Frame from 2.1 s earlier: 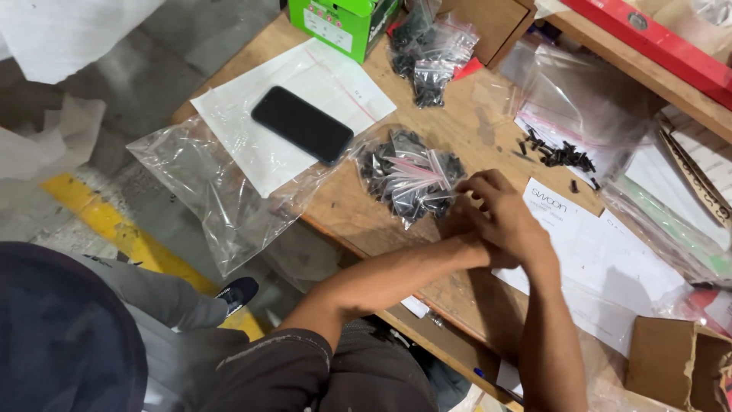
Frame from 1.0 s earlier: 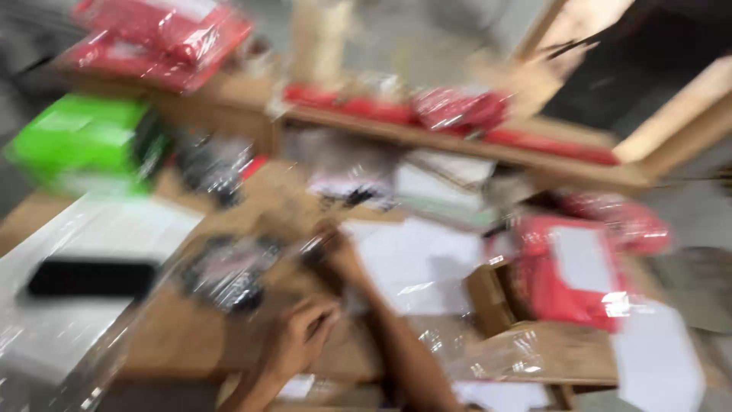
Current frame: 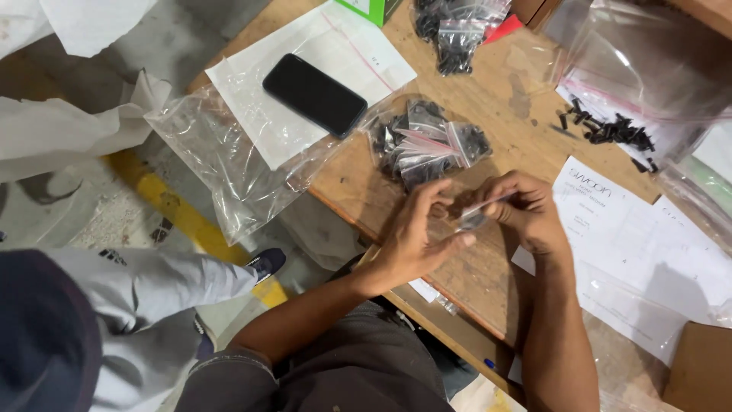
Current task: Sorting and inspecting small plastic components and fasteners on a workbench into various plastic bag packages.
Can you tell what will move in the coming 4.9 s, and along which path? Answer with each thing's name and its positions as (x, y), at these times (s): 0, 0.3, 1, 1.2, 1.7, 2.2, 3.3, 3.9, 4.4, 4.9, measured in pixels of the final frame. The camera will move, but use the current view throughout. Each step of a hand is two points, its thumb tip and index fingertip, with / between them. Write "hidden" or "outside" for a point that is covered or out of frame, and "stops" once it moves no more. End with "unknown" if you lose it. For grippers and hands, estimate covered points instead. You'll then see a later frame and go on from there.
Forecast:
small zip bag of black screws: (475, 214) (456, 214) (454, 236) (459, 238) (461, 236) (487, 204) (390, 225) (400, 222) (476, 214) (501, 189)
small zip bag of black screws: hidden hidden hidden hidden (465, 213) (509, 178) hidden hidden hidden hidden
small zip bag of black screws: hidden hidden hidden hidden hidden hidden (411, 176) (424, 187) (541, 203) (519, 235)
left hand: (465, 230)/(447, 183) (457, 216)/(465, 197) (458, 233)/(468, 229) (454, 235)/(473, 224) (464, 230)/(464, 221) (491, 187)/(498, 180) (391, 217)/(392, 201) (406, 221)/(402, 204) (482, 212)/(477, 195) (503, 198)/(497, 168)
right hand: (485, 206)/(487, 196) (475, 184)/(482, 161) (490, 212)/(483, 202) (464, 172)/(469, 149) (495, 215)/(488, 207) (533, 185)/(530, 165) (446, 179)/(441, 157) (456, 184)/(447, 170) (586, 209)/(575, 196) (543, 220)/(544, 222)

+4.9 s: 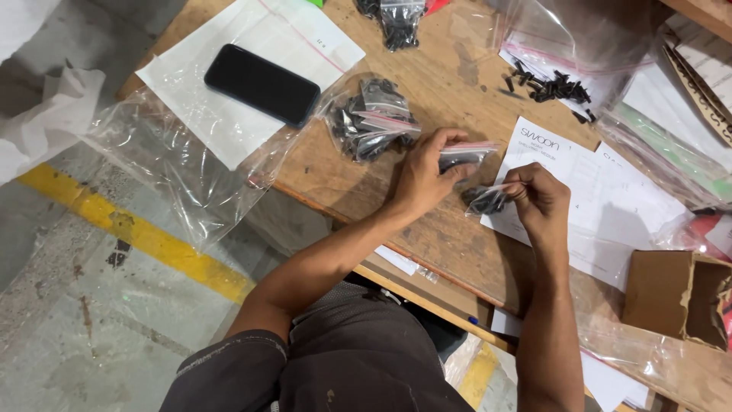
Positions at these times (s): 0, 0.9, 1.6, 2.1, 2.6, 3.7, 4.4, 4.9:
small zip bag of black screws: hidden hidden (450, 145) (503, 118) (496, 116) hidden hidden hidden
small zip bag of black screws: hidden hidden hidden hidden hidden (360, 124) (359, 140) (474, 97)
left hand: (467, 166)/(457, 138) (448, 171)/(453, 137) (466, 176)/(467, 168) (457, 186)/(469, 171) (458, 187)/(469, 178) (465, 160)/(462, 149) (425, 138)/(418, 139) (458, 188)/(469, 173)
right hand: (506, 181)/(507, 183) (418, 172)/(401, 142) (485, 115)/(486, 115) (545, 84)/(540, 100) (527, 94)/(525, 105) (383, 159)/(380, 144) (377, 146)/(378, 136) (507, 81)/(504, 80)

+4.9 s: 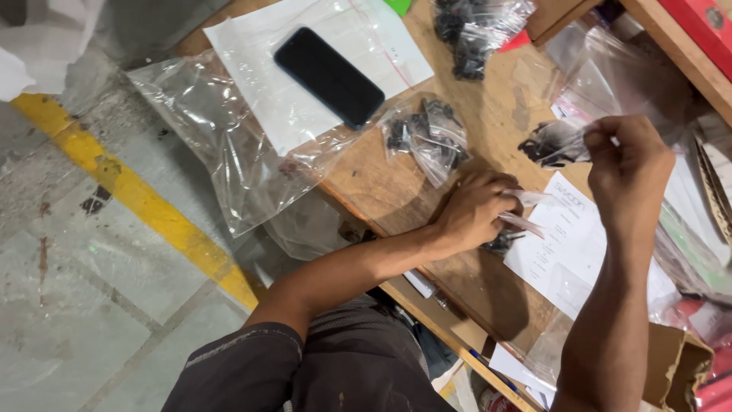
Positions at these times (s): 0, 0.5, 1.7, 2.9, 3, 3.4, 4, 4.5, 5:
small zip bag of black screws: (555, 143) (509, 168) (513, 173) hidden hidden hidden hidden hidden hidden
small zip bag of black screws: hidden hidden (442, 127) (496, 101) (509, 109) (509, 157) (514, 143) hidden hidden
small zip bag of black screws: hidden hidden hidden (432, 152) (432, 152) (432, 152) (423, 140) (513, 100) hidden
left hand: (497, 222)/(513, 211) (498, 214)/(515, 208) (501, 218)/(516, 208) (495, 216)/(506, 210) (493, 217)/(507, 212) (509, 212)/(519, 198) (471, 162)/(453, 166) (502, 210)/(511, 183) (516, 209)/(502, 155)
right hand: (592, 137)/(591, 135) (542, 154)/(540, 146) (534, 159)/(532, 146) (539, 83)/(537, 85) (548, 103)/(548, 104) (532, 162)/(526, 148) (424, 166)/(428, 150) (535, 101)/(535, 100) (467, 151)/(462, 133)

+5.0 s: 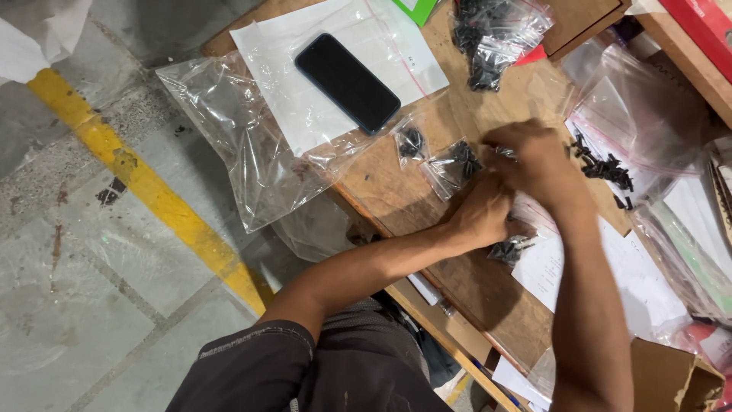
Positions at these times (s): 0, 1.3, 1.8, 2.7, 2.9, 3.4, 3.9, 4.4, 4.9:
small zip bag of black screws: (451, 168) (512, 153) (534, 165) (510, 139) (504, 134) (500, 124) stops
small zip bag of black screws: (409, 143) (409, 143) (409, 143) (462, 139) (457, 137) stops
small zip bag of black screws: hidden hidden hidden hidden hidden (478, 199) (478, 210) (597, 238) (567, 247)
left hand: (531, 224)/(519, 169) (531, 230)/(530, 178) (531, 256)/(533, 186) (476, 256)/(509, 191) (469, 241)/(506, 184) (472, 206)/(456, 162) (464, 219)/(457, 175) (464, 226)/(472, 216) (461, 223)/(465, 212)
right hand: (485, 164)/(481, 145) (548, 154)/(564, 126) (602, 182)/(568, 154) (575, 151)/(551, 132) (554, 143)/(516, 136) (530, 199)/(532, 190) (490, 230)/(511, 213) (598, 234)/(596, 226) (497, 211)/(508, 190)

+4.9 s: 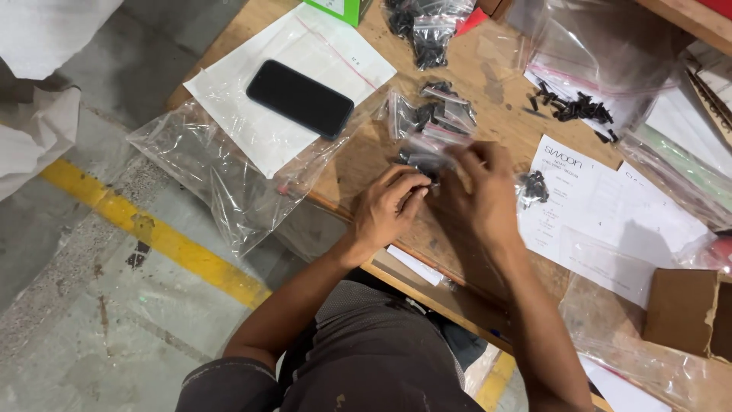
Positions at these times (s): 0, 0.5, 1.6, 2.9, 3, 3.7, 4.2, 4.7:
small zip bag of black screws: hidden (420, 166) (520, 192) hidden hidden hidden hidden hidden
small zip bag of black screws: hidden hidden hidden (478, 198) (506, 196) hidden hidden hidden
small zip bag of black screws: hidden hidden hidden (438, 150) (438, 150) (472, 181) hidden hidden
small zip bag of black screws: hidden hidden hidden hidden hidden hidden (437, 155) (507, 193)
left hand: (424, 194)/(424, 184) (420, 191)/(419, 179) (410, 157)/(411, 148) (414, 173)/(414, 155) (414, 178)/(418, 164) (406, 181)/(420, 176) (411, 184)/(423, 174) (414, 177)/(422, 165)
right hand: (451, 174)/(455, 152) (436, 182)/(433, 154) (517, 189)/(527, 174) (510, 195)/(509, 181) (530, 190)/(532, 184) (496, 176)/(499, 180) (478, 196)/(487, 175) (525, 185)/(531, 182)

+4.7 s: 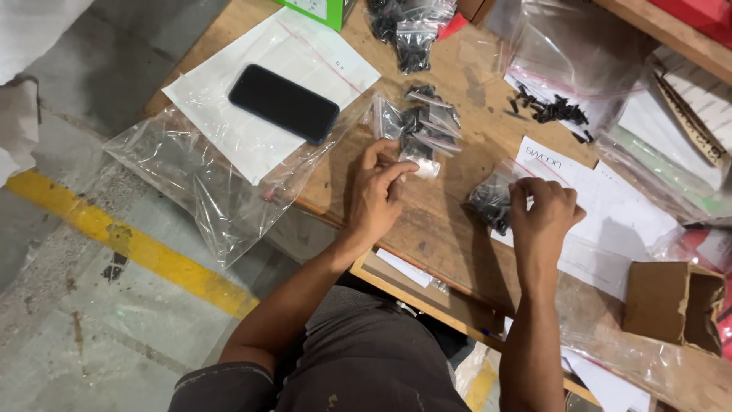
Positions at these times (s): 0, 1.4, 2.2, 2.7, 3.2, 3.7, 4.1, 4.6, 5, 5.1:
small zip bag of black screws: (388, 118) (388, 118) (388, 118) (388, 118) (388, 118) (388, 118) (388, 118) (388, 118) (388, 118) (375, 127)
small zip bag of black screws: hidden (428, 144) (451, 178) (456, 172) hidden hidden hidden hidden hidden hidden
small zip bag of black screws: hidden hidden (432, 123) (432, 123) (437, 131) (437, 150) (457, 164) hidden hidden hidden
left hand: (403, 181)/(411, 168) (401, 184)/(408, 166) (404, 184)/(410, 167) (415, 206)/(452, 179) (419, 217)/(446, 197) (424, 220)/(450, 196) (425, 218)/(452, 195) (426, 220)/(443, 193) stops
right hand: (512, 186)/(516, 183) (438, 170)/(436, 160) (449, 158)/(450, 146) (499, 174)/(474, 165) (468, 148)/(456, 146) (452, 147)/(445, 135) (488, 147)/(472, 143) (437, 122)/(433, 115) (422, 131)/(381, 114) (404, 132)/(364, 115)

